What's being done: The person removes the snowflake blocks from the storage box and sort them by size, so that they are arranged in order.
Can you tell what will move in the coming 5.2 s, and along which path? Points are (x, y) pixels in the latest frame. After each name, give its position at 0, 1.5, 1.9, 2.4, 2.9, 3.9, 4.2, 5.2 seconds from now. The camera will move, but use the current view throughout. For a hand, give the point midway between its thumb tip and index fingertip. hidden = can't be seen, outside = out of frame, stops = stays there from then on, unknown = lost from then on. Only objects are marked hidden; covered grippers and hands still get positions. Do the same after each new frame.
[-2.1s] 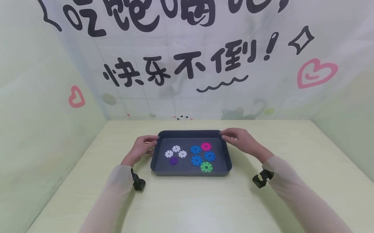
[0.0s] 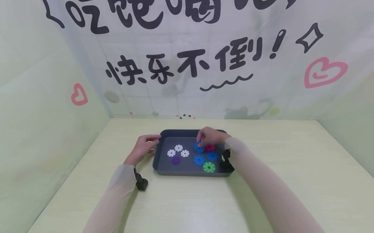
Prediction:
blue snowflake block: (199, 148) (237, 153) stops
pink snowflake block: (210, 148) (210, 148) (210, 148) (210, 148) (210, 148) (208, 147) (209, 147) (215, 140)
right hand: (199, 145) (239, 151) (237, 148) (230, 141) (209, 137) (208, 145) (208, 146) (215, 137)

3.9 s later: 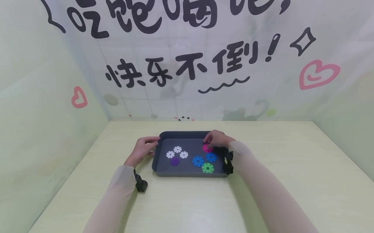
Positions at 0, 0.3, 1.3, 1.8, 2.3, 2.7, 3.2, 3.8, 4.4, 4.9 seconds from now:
pink snowflake block: (207, 148) (207, 148) (214, 141) (244, 145) (247, 154) stops
right hand: (206, 146) (207, 147) (213, 138) (243, 143) (247, 152) (246, 148) (216, 141) (204, 147) (208, 155) (210, 157)

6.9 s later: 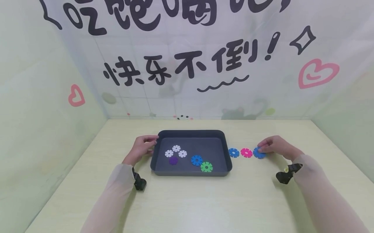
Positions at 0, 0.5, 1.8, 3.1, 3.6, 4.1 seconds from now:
blue snowflake block: (196, 161) (196, 161) (196, 161) (196, 160) (196, 160) (198, 149)
right hand: (260, 149) (259, 151) (200, 144) (196, 159) (197, 160) (199, 148)

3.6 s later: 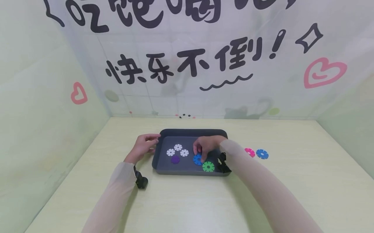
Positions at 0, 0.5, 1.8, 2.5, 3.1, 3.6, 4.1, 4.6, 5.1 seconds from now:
blue snowflake block: (198, 159) (200, 149) (278, 151) stops
right hand: (199, 159) (201, 148) (282, 151) (278, 151) (236, 144) (213, 159) (208, 165) stops

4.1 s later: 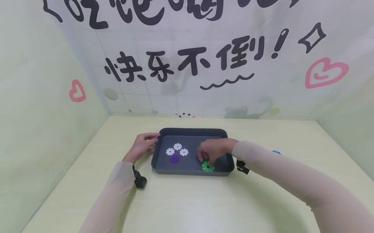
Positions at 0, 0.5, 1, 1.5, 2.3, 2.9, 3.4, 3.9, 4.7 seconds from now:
green snowflake block: (208, 166) (207, 166) (206, 166) (213, 159) (273, 145) (293, 155) (290, 157) stops
right hand: (208, 165) (208, 167) (209, 168) (212, 159) (277, 144) (298, 153) (292, 154) (290, 151) (214, 139)

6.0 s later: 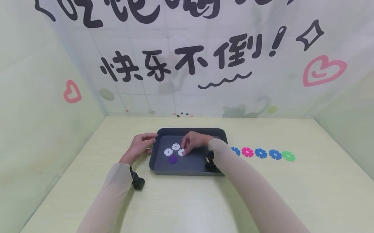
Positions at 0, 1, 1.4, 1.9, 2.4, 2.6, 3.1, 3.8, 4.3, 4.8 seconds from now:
small white snowflake block: (182, 152) (227, 136) (270, 141) (298, 152) (303, 158) stops
right hand: (184, 152) (231, 136) (274, 141) (303, 152) (308, 158) (308, 158) (306, 155) (231, 141) (189, 142) (178, 146)

